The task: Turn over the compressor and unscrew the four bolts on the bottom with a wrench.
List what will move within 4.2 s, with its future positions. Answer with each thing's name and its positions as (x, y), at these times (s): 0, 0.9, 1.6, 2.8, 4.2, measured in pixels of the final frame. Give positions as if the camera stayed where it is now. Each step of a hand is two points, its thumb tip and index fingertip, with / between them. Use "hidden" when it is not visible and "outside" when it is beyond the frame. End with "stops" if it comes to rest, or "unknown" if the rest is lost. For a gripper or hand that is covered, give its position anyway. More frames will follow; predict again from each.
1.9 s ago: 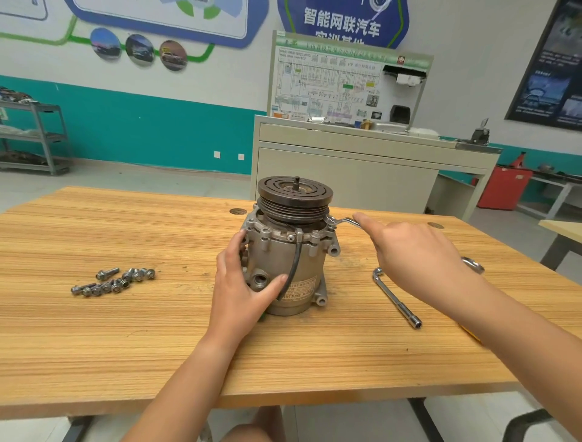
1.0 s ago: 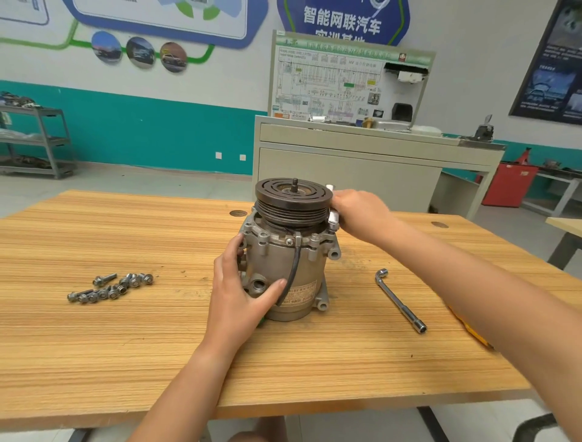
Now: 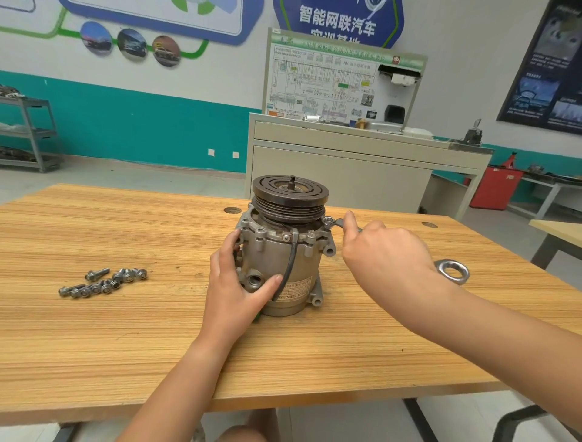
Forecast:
silver offset ring wrench: (391, 244) (395, 234) (340, 202) (401, 230) (395, 245)
right hand: (372, 238)/(343, 194) (369, 230)/(352, 202) (350, 204)/(335, 200) (361, 232)/(361, 213) (377, 239)/(344, 196)

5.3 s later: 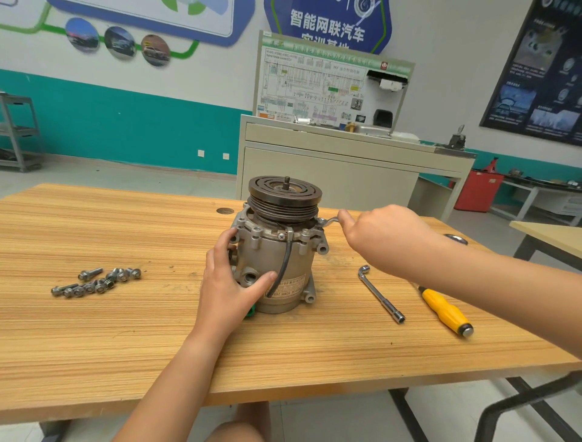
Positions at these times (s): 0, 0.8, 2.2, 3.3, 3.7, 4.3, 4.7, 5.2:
silver offset ring wrench: (389, 229) (360, 199) (323, 208) (381, 224) (328, 202) (378, 238) (382, 238) (346, 209)
right hand: (370, 223)/(332, 195) (352, 192)/(349, 188) (327, 212)/(314, 204) (366, 224)/(336, 197) (337, 208)/(322, 203) (357, 228)/(337, 205) (354, 228)/(330, 198) (346, 202)/(325, 196)

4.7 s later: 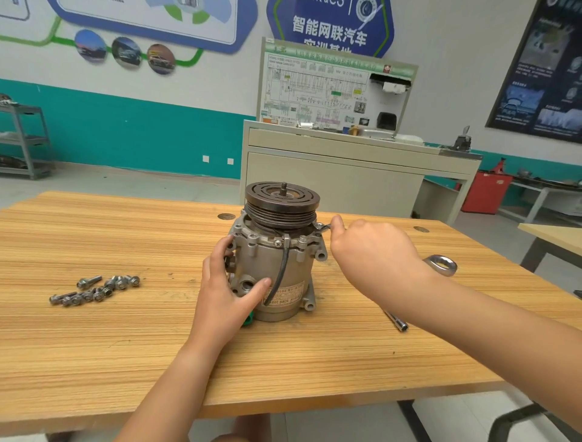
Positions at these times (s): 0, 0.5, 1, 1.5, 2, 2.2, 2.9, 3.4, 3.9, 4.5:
silver offset ring wrench: (382, 244) (346, 214) (387, 221) (379, 250) (335, 210) (361, 208) (379, 250) (391, 247) (385, 235) (387, 226)
right hand: (353, 234)/(329, 203) (345, 207)/(325, 201) (370, 215)/(358, 192) (354, 241)/(331, 207) (340, 208)/(328, 208) (353, 203)/(348, 204) (355, 237)/(333, 219) (375, 234)/(345, 207) (363, 231)/(339, 209) (349, 229)/(338, 212)

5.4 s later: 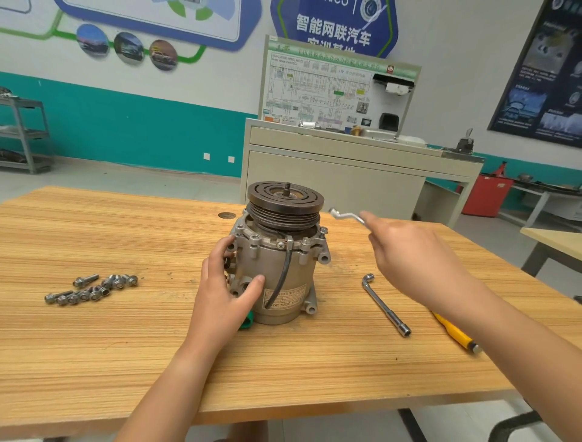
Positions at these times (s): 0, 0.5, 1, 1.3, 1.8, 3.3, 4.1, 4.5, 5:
silver offset ring wrench: (387, 233) (383, 248) (351, 214) (354, 208) (385, 249) (341, 285) (350, 281) (350, 280) (344, 281)
silver flange bolt: (324, 231) (324, 231) (324, 231) (324, 231) hidden (322, 228) (65, 274) (42, 292) (56, 294)
left hand: (263, 275)/(237, 235) (261, 276)/(234, 232) (263, 275)/(235, 233) (263, 275)/(236, 233) (261, 275)/(234, 232) (327, 236)/(327, 234) (58, 278)/(67, 268) (36, 295)/(40, 289) (44, 292)/(57, 289)
right hand: (373, 232)/(353, 200) (358, 244)/(334, 204) (352, 207)/(333, 202) (342, 202)/(336, 189) (378, 236)/(348, 212) (323, 243)/(329, 262) (342, 254)/(340, 268) (342, 260)/(338, 274) (334, 260)/(329, 272)

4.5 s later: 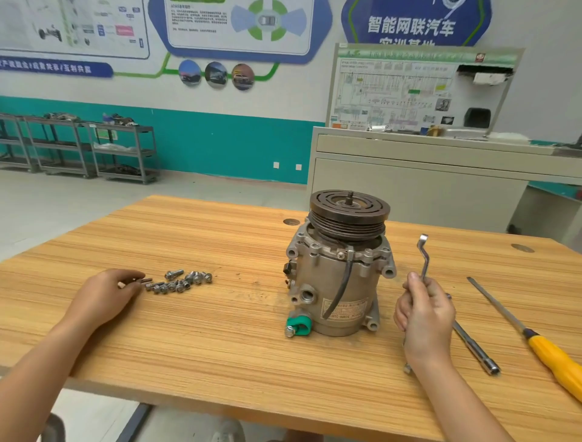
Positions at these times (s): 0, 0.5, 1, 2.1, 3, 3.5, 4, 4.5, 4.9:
silver offset ring wrench: (419, 299) (412, 299) (407, 291) (430, 313) (441, 305) (476, 288) (479, 285) (402, 229) (468, 266)
left hand: (139, 283)/(142, 278) (145, 281)/(154, 280) (324, 279)/(285, 214) (353, 297)/(292, 224) (350, 298)/(294, 231) (358, 306)/(300, 239) (364, 305)/(299, 236) (351, 289)/(291, 227) (346, 290)/(286, 236)
right hand: (409, 275)/(405, 290) (401, 274)/(394, 287) (399, 276)/(389, 271) (417, 291)/(416, 290) (431, 282)/(423, 291) (444, 272)/(403, 219) (434, 271)/(396, 222) (410, 238)/(397, 232) (439, 258)/(419, 220)

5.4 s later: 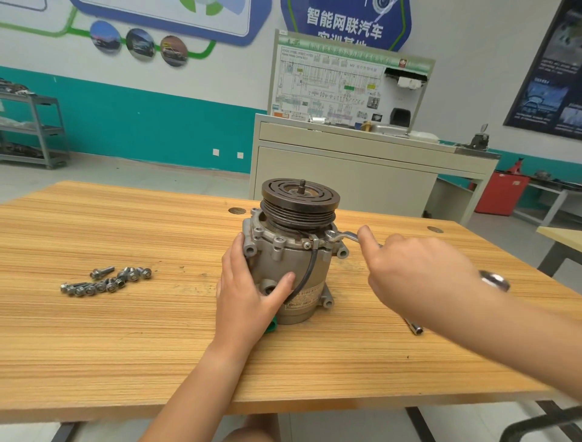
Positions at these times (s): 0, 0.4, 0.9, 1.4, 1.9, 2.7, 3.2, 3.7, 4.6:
silver offset ring wrench: (414, 256) (410, 247) (394, 223) (402, 212) (407, 259) (365, 218) (413, 261) (402, 229) (410, 258)
right hand: (380, 250)/(352, 209) (379, 242)/(351, 213) (381, 218)/(343, 200) (388, 216)/(378, 182) (384, 257)/(355, 211) (359, 218)/(352, 208) (390, 254)/(356, 210) (394, 230)/(360, 211) (386, 255)/(357, 212)

